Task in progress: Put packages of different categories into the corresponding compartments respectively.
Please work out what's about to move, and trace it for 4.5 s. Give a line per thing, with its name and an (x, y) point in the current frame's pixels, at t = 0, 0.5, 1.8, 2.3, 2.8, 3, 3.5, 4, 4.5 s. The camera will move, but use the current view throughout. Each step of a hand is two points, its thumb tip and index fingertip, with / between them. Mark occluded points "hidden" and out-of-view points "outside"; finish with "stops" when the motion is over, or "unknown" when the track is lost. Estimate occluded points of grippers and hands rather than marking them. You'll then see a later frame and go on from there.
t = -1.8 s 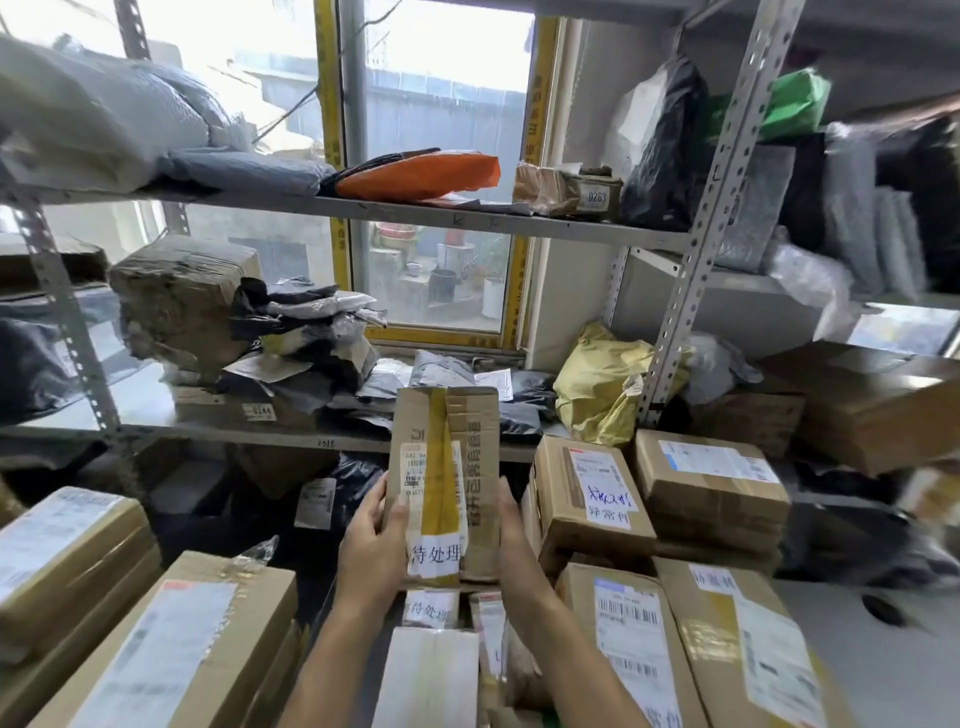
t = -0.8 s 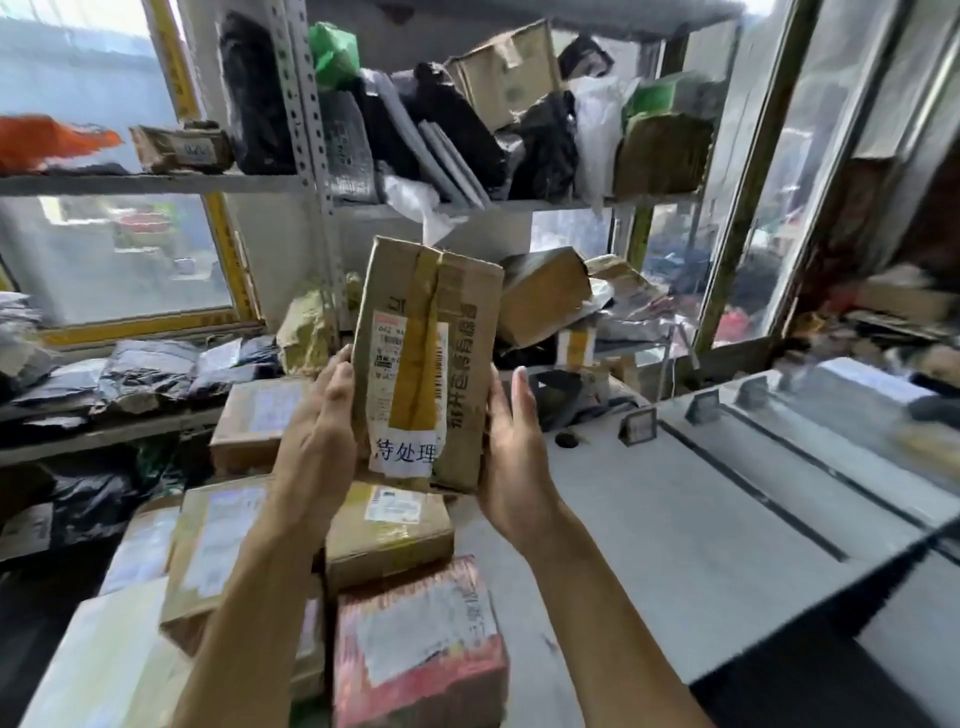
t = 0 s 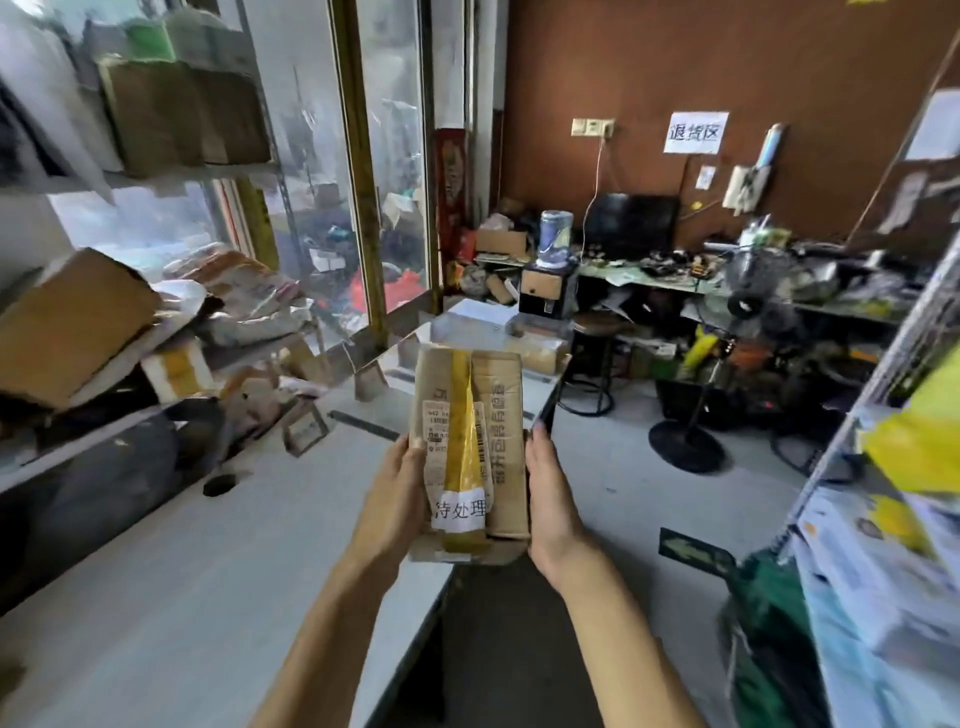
brown box with yellow tape stripe (待处理 label): (468, 453) (478, 377) (360, 429) stops
left hand: (420, 440)/(446, 441) (446, 352)/(455, 354) (334, 413)/(343, 419) (240, 470)/(191, 477) outside unknown
right hand: (533, 430)/(491, 429) (515, 343)/(484, 349) (362, 377)/(363, 396) (264, 427)/(258, 405) outside outside unknown

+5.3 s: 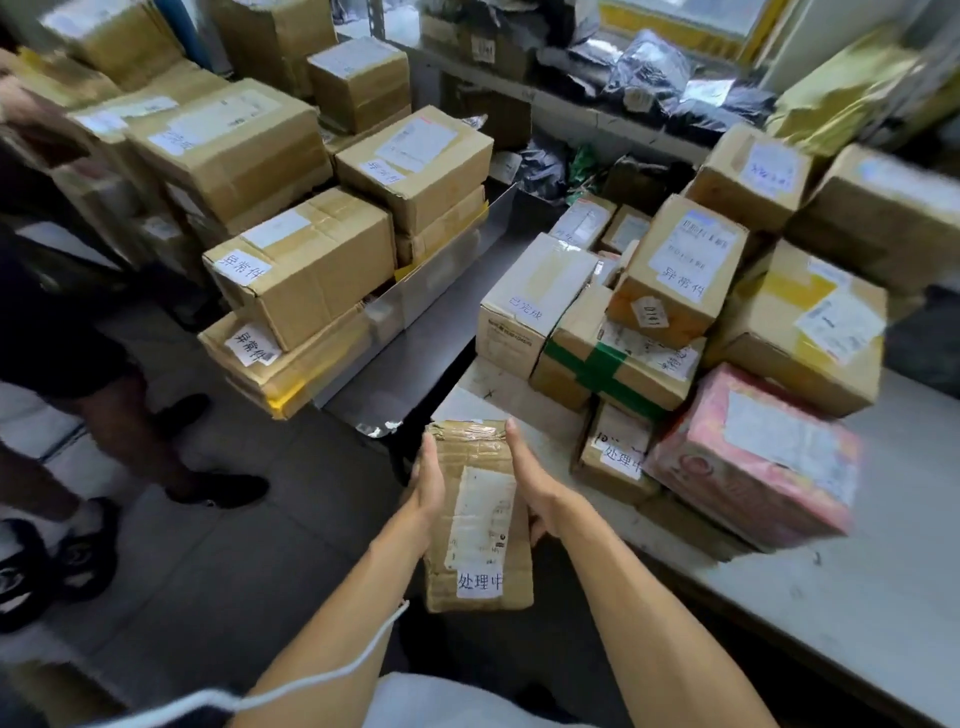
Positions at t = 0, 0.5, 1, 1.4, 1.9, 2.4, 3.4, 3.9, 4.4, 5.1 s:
worn brown box with clear tape (处理中 label): (478, 516) (669, 670) outside outside outside outside outside outside outside outside
left hand: (423, 445)/(443, 454) (641, 545)/(618, 557) outside outside outside outside outside outside outside outside
right hand: (505, 413)/(510, 444) (795, 606)/(728, 629) outside outside unknown

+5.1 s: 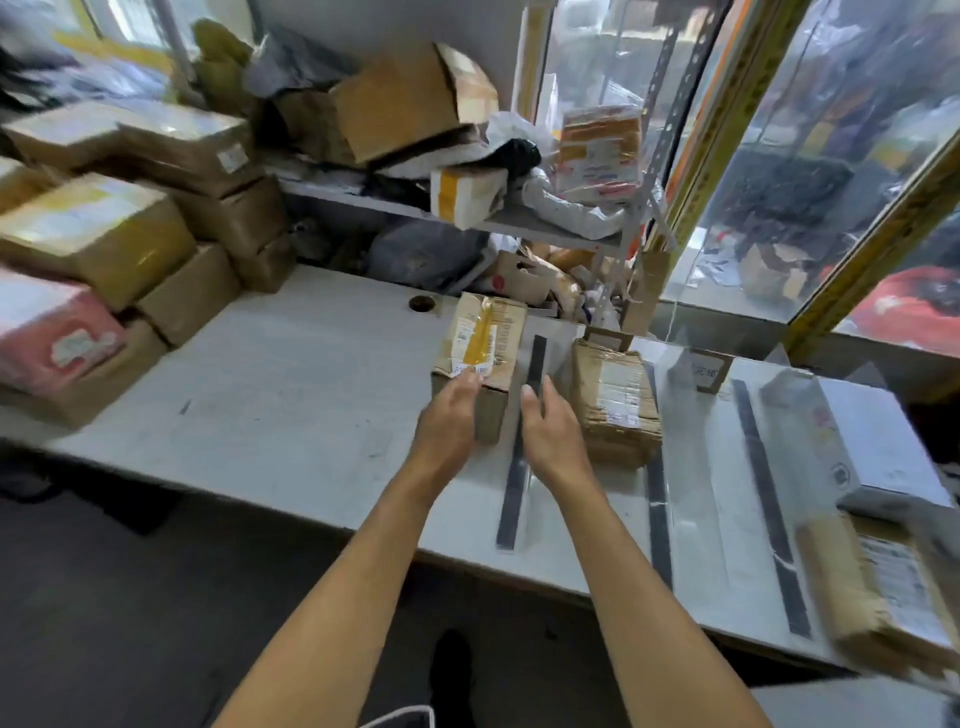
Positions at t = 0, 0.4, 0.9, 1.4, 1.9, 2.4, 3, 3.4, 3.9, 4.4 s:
small brown box with barcode label (异常件): (15, 183) (15, 183) (15, 183) (15, 183) (15, 183) (15, 183) outside outside (17, 336) (186, 623)
left hand: (474, 365)/(492, 366) (117, 414)/(143, 398) outside outside outside outside outside outside outside (101, 508)/(140, 576)
right hand: (527, 382)/(545, 371) (266, 387)/(303, 361) outside outside outside outside/(2, 178) outside outside outside outside/(180, 636)

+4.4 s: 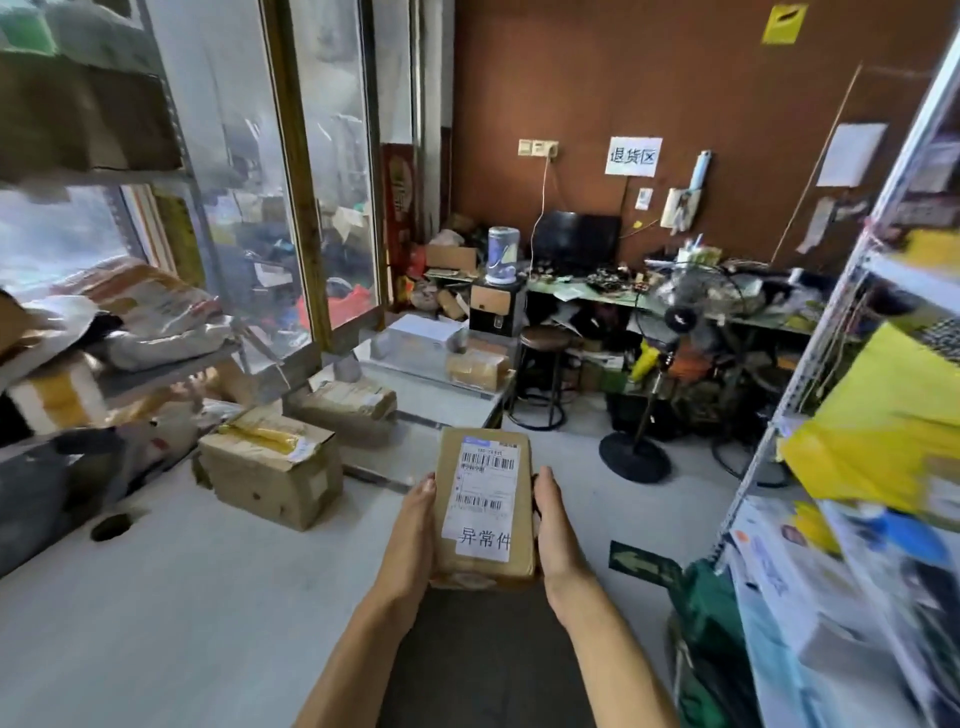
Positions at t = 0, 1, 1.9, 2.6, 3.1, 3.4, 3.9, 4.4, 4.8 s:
small brown box with barcode label (异常件): (483, 507) (560, 364) (478, 350) stops
left hand: (437, 479)/(470, 480) (547, 319)/(548, 338) (465, 310)/(476, 325) (469, 308)/(477, 324) (469, 313)/(468, 328) (472, 304)/(450, 317) (472, 396)/(441, 427) (421, 609)/(391, 699) outside
right hand: (540, 475)/(496, 477) (592, 332)/(565, 342) (486, 307)/(471, 327) (480, 303)/(472, 330) (479, 309)/(471, 310) (465, 318)/(443, 314) (435, 392)/(386, 386) (358, 564)/(275, 572) outside

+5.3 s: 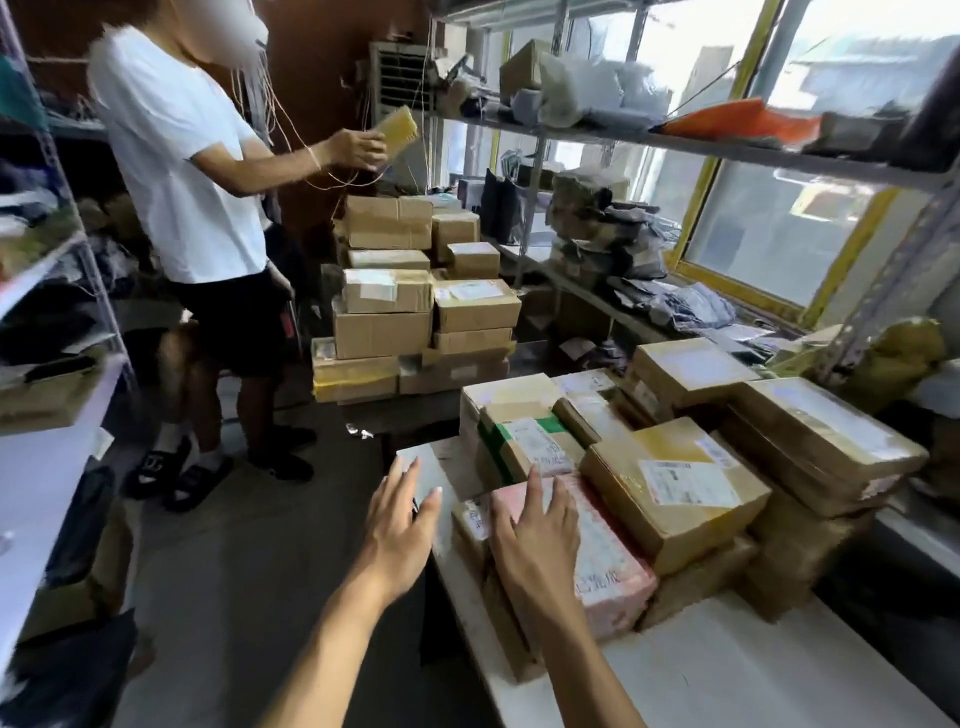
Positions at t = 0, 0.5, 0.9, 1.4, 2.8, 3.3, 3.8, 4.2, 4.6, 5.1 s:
long whitish box (已完成 label): (507, 402) (507, 402) (507, 402) (505, 399) (525, 363) outside hidden hidden hidden hidden
left hand: (433, 486)/(417, 453) (432, 358)/(432, 347) (482, 340)/(487, 342) (516, 357)/(518, 382) (573, 304)/(568, 347) outside unknown
right hand: (502, 491)/(539, 464) (492, 380)/(525, 375) (557, 352)/(566, 367) (562, 357)/(567, 385) (649, 390)/(568, 325) unknown

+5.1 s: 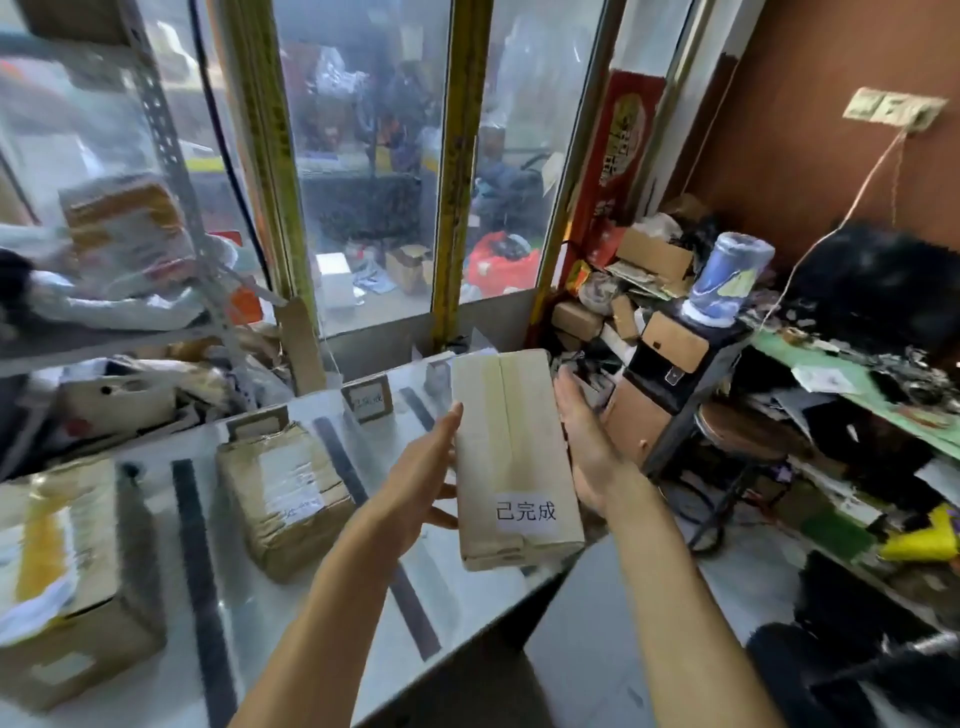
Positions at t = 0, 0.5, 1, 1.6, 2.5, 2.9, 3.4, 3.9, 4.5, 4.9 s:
long whitish box (已完成 label): (511, 458) (425, 402) (417, 403) (421, 423) hidden hidden hidden hidden hidden hidden
left hand: (463, 391)/(480, 426) (379, 361)/(404, 381) (384, 361)/(407, 373) (377, 363)/(399, 371) unknown
right hand: (560, 373)/(510, 383) (430, 332)/(412, 364) (417, 347)/(395, 378) (391, 348)/(399, 346) unknown

